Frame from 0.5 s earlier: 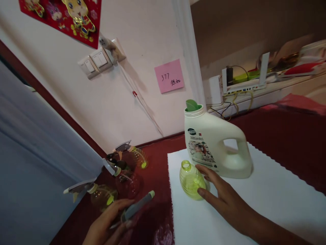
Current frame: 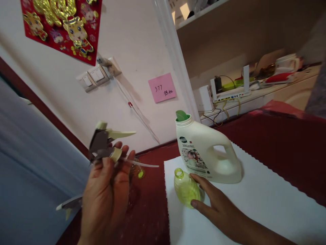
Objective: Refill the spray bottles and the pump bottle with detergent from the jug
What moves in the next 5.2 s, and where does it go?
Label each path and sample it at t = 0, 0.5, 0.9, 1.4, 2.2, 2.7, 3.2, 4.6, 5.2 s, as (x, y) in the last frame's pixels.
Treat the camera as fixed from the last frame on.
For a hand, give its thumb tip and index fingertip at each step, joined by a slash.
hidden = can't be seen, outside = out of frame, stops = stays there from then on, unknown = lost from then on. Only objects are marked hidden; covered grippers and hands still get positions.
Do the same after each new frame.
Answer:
gray trigger spray head with pale yellow-green nozzle: (103, 144) (134, 135) (140, 136) (171, 159) (173, 161) (174, 163) (174, 164) hidden (169, 166)
left hand: (110, 152)/(111, 147) (134, 143)/(134, 142) (140, 144)/(140, 143) (174, 168)/(173, 160) (175, 171)/(172, 160) (176, 173)/(176, 167) (178, 173)/(174, 167) unknown
right hand: (192, 198)/(191, 175) (193, 200)/(190, 174) (192, 201)/(190, 174) (193, 203)/(188, 173) (181, 201)/(181, 170) (184, 205)/(179, 170) (183, 205)/(175, 172) (182, 205)/(177, 172) (184, 202)/(176, 170)

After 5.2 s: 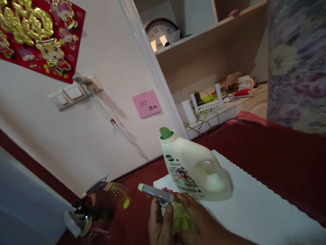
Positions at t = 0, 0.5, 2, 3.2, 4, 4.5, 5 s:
yellow-green spray bottle body: (179, 218) (181, 226) (177, 226) (181, 228) (180, 232) (179, 229) (180, 227)
gray trigger spray head with pale yellow-green nozzle: (157, 194) (164, 190) (158, 195) stops
left hand: (168, 201)/(166, 190) (172, 201)/(172, 190) (177, 204)/(177, 195) (177, 203)/(179, 194) (178, 204)/(177, 194) (177, 204)/(179, 192) (180, 202)/(177, 196)
right hand: (178, 239)/(167, 196) (177, 205)/(171, 180) (162, 202)/(155, 187) (164, 199)/(156, 185) (164, 200)/(155, 186) (164, 199)/(157, 185) (164, 202)/(155, 188)

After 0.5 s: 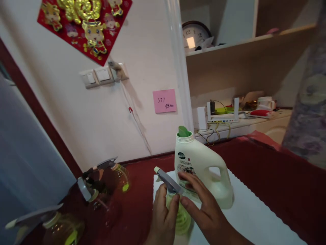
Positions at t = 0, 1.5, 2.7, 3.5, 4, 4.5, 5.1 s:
left hand: (176, 192)/(176, 184) (181, 196)/(181, 189) (181, 196)/(182, 189) (182, 197)/(182, 188) (181, 196)/(183, 187) (184, 195)/(180, 190) (182, 194)/(183, 187)
right hand: (182, 196)/(178, 174) (170, 189)/(164, 176) stops

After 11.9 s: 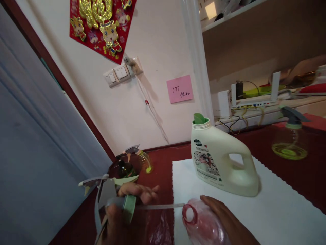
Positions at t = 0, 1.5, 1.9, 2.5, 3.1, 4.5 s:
pink spray bottle body: hidden hidden (207, 210) (203, 204) (204, 204) (198, 190)
white detergent jug with green spout: (221, 159) (221, 159) (221, 159) (221, 159) (217, 159) (277, 173)

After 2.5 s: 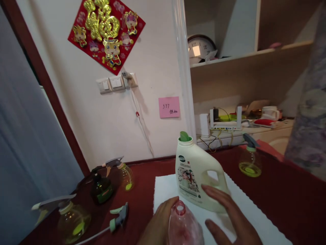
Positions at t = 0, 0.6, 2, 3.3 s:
pink spray bottle body: (184, 226) (185, 226) (180, 210) (177, 212)
white detergent jug with green spout: (198, 175) (199, 176) (243, 189) hidden
left hand: (188, 239)/(180, 200) (181, 244)/(173, 197) (183, 212)/(172, 179) (183, 195)/(181, 189)
right hand: (212, 207)/(208, 185) (205, 165)/(208, 167) (234, 184)/(241, 176) unknown

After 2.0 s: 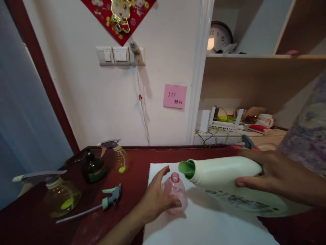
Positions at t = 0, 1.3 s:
left hand: (179, 197)/(169, 166) (181, 182)/(179, 176)

